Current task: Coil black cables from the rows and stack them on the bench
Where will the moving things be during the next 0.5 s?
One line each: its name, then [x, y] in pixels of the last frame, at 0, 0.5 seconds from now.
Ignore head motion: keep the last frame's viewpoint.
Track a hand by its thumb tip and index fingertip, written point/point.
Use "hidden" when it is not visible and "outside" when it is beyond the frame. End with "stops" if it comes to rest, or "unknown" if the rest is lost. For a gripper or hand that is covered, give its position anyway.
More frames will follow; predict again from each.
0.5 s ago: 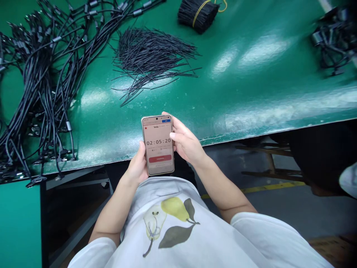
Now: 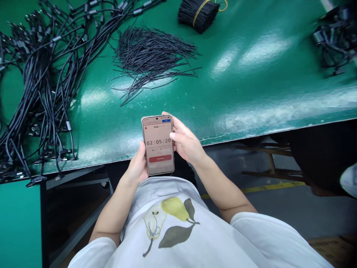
smartphone showing a timer: [158, 145] [167, 149]
left hand: [141, 139]/[160, 136] [150, 141]/[172, 139]
right hand: [168, 134]/[162, 114] [191, 178]/[195, 145]

